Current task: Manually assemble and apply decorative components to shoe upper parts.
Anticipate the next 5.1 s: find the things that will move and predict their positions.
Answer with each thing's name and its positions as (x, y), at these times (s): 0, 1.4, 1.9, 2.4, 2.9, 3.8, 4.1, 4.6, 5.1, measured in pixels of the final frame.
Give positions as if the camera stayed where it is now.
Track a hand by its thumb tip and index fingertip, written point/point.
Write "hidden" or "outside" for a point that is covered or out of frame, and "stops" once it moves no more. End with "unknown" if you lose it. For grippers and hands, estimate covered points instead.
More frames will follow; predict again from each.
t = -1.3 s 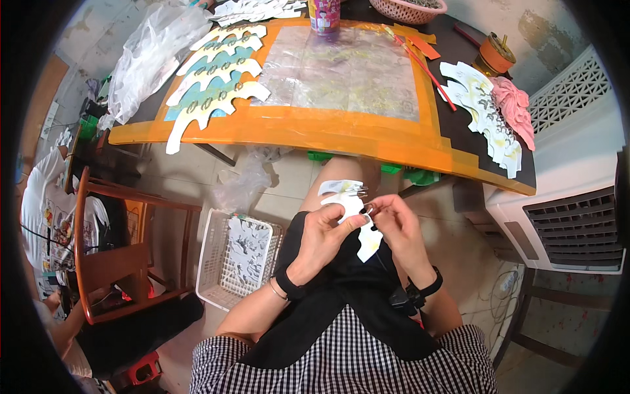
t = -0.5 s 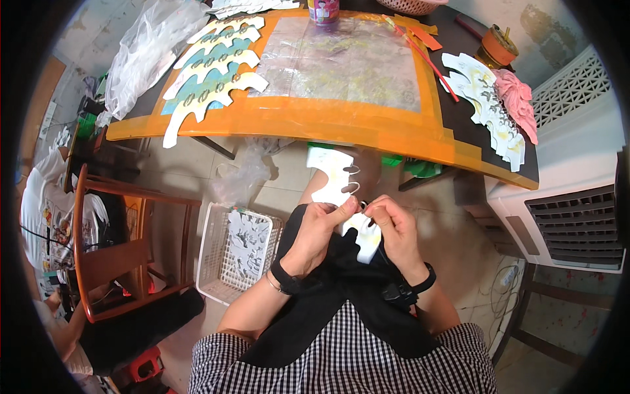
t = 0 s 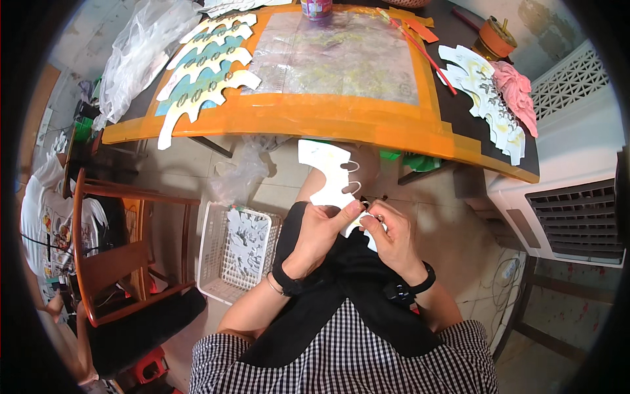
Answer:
white shoe upper piece with metal loops: (337, 195) (353, 216) (355, 215) (345, 207) (346, 201) (338, 190) (343, 199) (325, 190) (332, 192)
left hand: (356, 203)/(355, 191) (366, 219)/(360, 221) (353, 197)/(367, 201) (342, 182)/(351, 192) (339, 178)/(352, 181) (305, 167)/(349, 177) (302, 200)/(354, 188) (342, 186)/(341, 179) (355, 194)/(349, 185)
right hand: (361, 218)/(365, 224) (367, 190)/(371, 205) (370, 174)/(367, 187) (360, 205)/(354, 210) (349, 207)/(362, 209) (366, 189)/(361, 200) (370, 189)/(364, 204) (380, 189)/(367, 197) (367, 196)/(366, 193)

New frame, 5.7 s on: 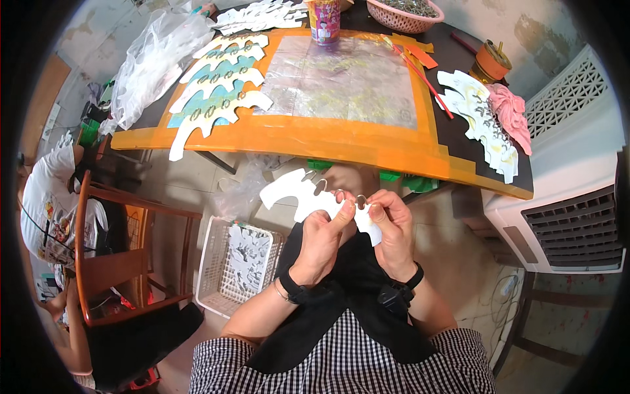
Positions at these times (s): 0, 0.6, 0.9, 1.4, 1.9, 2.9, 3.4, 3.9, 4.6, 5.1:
white shoe upper piece with metal loops: (325, 203) (337, 205) (366, 216) (485, 116) stops
white shoe upper piece with metal loops: (217, 112) (217, 112) (217, 112) (217, 112) (225, 111) (277, 103) (354, 132) (341, 134) stops
left hand: (348, 200)/(348, 194) (354, 208)/(351, 190) (358, 239)/(363, 203) (336, 234)/(350, 211) (173, 147)/(176, 151) (213, 120)/(227, 127) (290, 122)/(297, 119) (288, 134)/(277, 111) (317, 196)/(348, 169) (325, 225)/(334, 210)
right hand: (371, 206)/(369, 210) (369, 216)/(369, 219) (405, 202)/(394, 205) (514, 113)/(514, 108) (439, 100)/(440, 100) (342, 85)/(348, 87) (414, 146)/(414, 135) (412, 126)/(405, 119) (333, 204)/(327, 198) (350, 221)/(358, 223)

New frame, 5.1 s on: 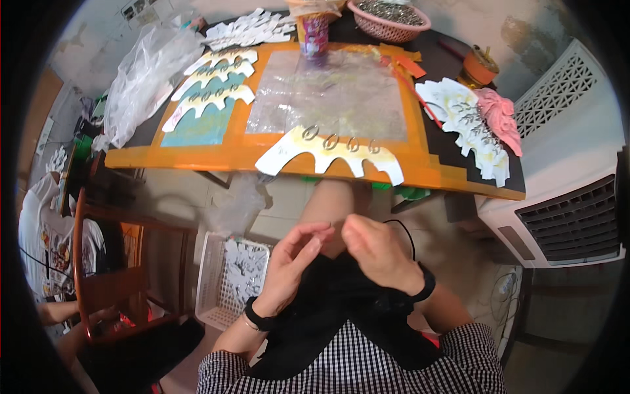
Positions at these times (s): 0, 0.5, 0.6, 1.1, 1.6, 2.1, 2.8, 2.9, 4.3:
pink cloth: (500, 118) (500, 118) (489, 110) (571, 184) (403, 268) (339, 265) (338, 253) (338, 253) (341, 245)
left hand: (317, 242)/(325, 226) (305, 253)/(312, 247) (299, 254)/(305, 247) (336, 257)/(343, 251) (403, 284)/(406, 262) (315, 266)/(331, 261) (338, 268)/(333, 258) stops
right hand: (341, 237)/(349, 237) (508, 135)/(512, 131) (493, 133)/(497, 128) (581, 174)/(574, 181) (423, 267)/(414, 238) (350, 272)/(346, 245) (343, 263)/(335, 240) stops

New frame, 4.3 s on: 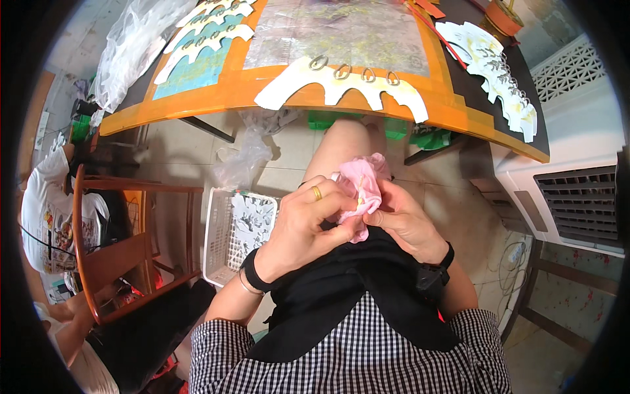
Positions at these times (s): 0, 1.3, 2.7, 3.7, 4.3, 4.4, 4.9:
pink cloth: (361, 189) (360, 185) (380, 186) (415, 185) (394, 178) (389, 177) (385, 187)
left hand: (355, 221)/(352, 209) (348, 195)/(350, 176) (364, 198)/(363, 172) (298, 154)/(354, 154) (360, 189)/(376, 175) (367, 194)/(375, 173) (371, 203)/(381, 184)
right hand: (364, 213)/(349, 180) (350, 220)/(352, 193) (372, 206)/(372, 189) (445, 177)/(425, 167) (386, 201)/(391, 166) (377, 204)/(379, 181) (374, 214)/(374, 195)

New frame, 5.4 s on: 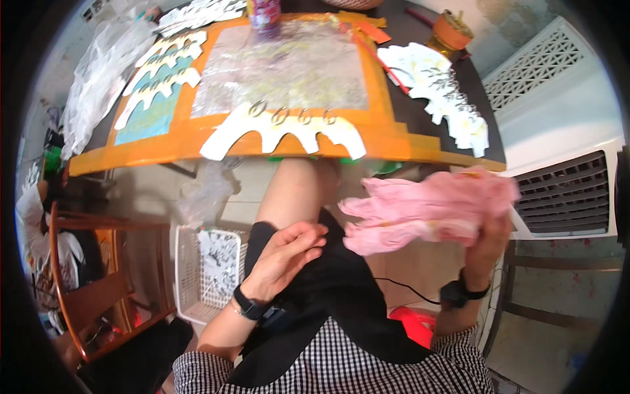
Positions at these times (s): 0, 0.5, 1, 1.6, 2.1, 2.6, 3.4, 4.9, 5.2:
pink cloth: (433, 207) (545, 93) (476, 87) (478, 79) stops
amber tumbler with orange sleeve and straw: (449, 34) (449, 34) (449, 34) (449, 34) (460, 29) (449, 158) (398, 278) (427, 143) (421, 7)
left hand: (309, 233)/(317, 228) (293, 211)/(296, 234) (279, 224)/(286, 224) (197, 118)/(187, 104) (206, 118)/(195, 105) (198, 119)/(190, 109) stops
right hand: (477, 217)/(487, 190) (564, 82)/(556, 73) (484, 90)/(495, 100) (443, 44)/(476, 33) (448, 33)/(482, 18) (433, 214)/(448, 101) (400, 318)/(401, 327) (435, 170)/(429, 97) (423, 30)/outside

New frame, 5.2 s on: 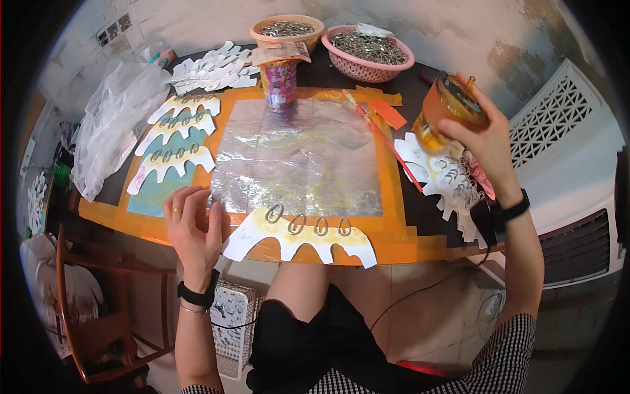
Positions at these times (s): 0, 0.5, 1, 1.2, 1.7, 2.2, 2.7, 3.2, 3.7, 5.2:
white shoe upper piece with metal loops: (300, 233) (300, 233) (300, 233) (300, 233) (304, 236) (311, 233) (306, 236) (296, 246) (296, 250) (292, 245)
amber tumbler with orange sleeve and straw: (448, 112) (441, 97) stops
left hand: (213, 205)/(206, 194) (216, 207)/(209, 196) (221, 203)/(212, 194) (229, 210)/(220, 200) (256, 242)/(249, 235) (276, 239)/(263, 223) (278, 232)/(260, 212) (271, 240)/(244, 216) (269, 244)/(232, 215) (277, 242)/(277, 221)
right hand: (444, 126)/(456, 77) (430, 92)/(452, 74) (449, 90)/(479, 76) (388, 145)/(386, 126) (281, 214)/(272, 199) (286, 214)/(286, 211) (281, 218)/(280, 216) (281, 228)/(273, 224) (278, 231)/(279, 225) (290, 232)/(285, 228)

